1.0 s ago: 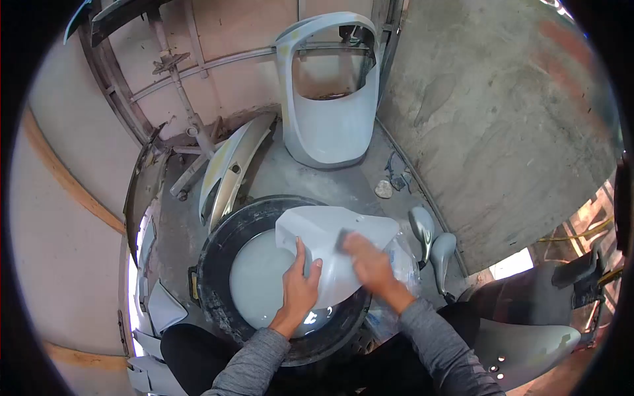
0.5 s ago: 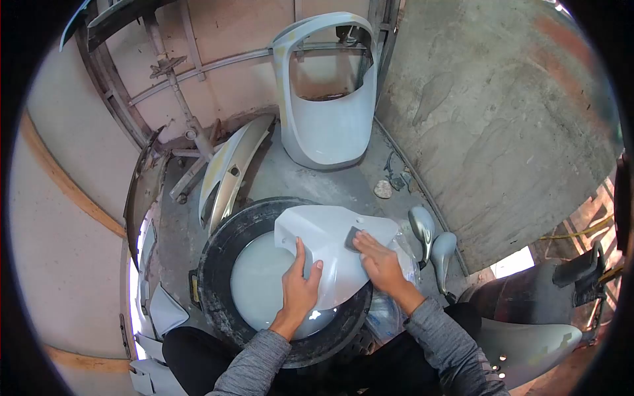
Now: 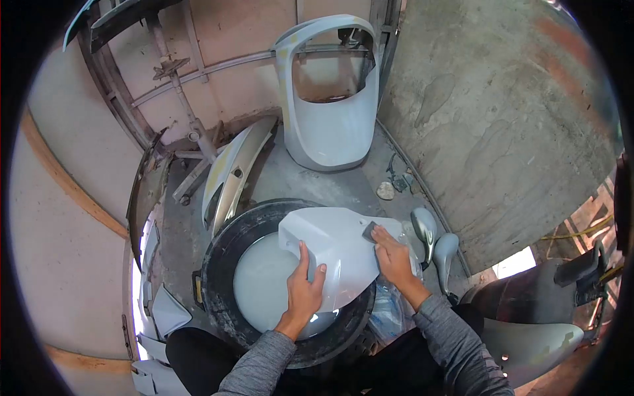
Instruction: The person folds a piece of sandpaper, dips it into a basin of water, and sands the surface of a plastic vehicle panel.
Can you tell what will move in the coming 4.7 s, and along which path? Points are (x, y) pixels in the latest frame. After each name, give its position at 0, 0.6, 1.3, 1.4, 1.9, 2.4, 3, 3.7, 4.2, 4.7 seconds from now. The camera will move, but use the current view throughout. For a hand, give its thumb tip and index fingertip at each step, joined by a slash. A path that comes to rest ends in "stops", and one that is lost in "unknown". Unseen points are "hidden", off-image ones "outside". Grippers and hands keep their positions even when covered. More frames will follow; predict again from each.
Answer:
white plastic vehicle panel: (337, 247) (333, 249) (336, 248) (338, 250) (326, 239) (325, 245) (293, 254) (261, 258) (272, 264) (267, 268)
folded gray sandpaper: (372, 233) (350, 241) (352, 269) (334, 293) (325, 296) (315, 293) (277, 288) (347, 222) (350, 248) (314, 283)
left hand: (323, 267)/(301, 242) (323, 263)/(302, 242) (315, 259)/(301, 243) (315, 257)/(300, 240) (301, 252)/(282, 236) (297, 250)/(283, 227) (264, 263)/(252, 240) (242, 287)/(214, 254) (266, 302)/(229, 257) (268, 300)/(225, 270)
right hand: (381, 246)/(375, 233) (358, 260)/(349, 245) (357, 291)/(350, 275) (349, 309)/(338, 296) (341, 314)/(329, 299) (335, 313)/(318, 298) (302, 300)/(283, 284) (354, 228)/(353, 217) (346, 237)/(341, 232) (314, 282)/(317, 281)

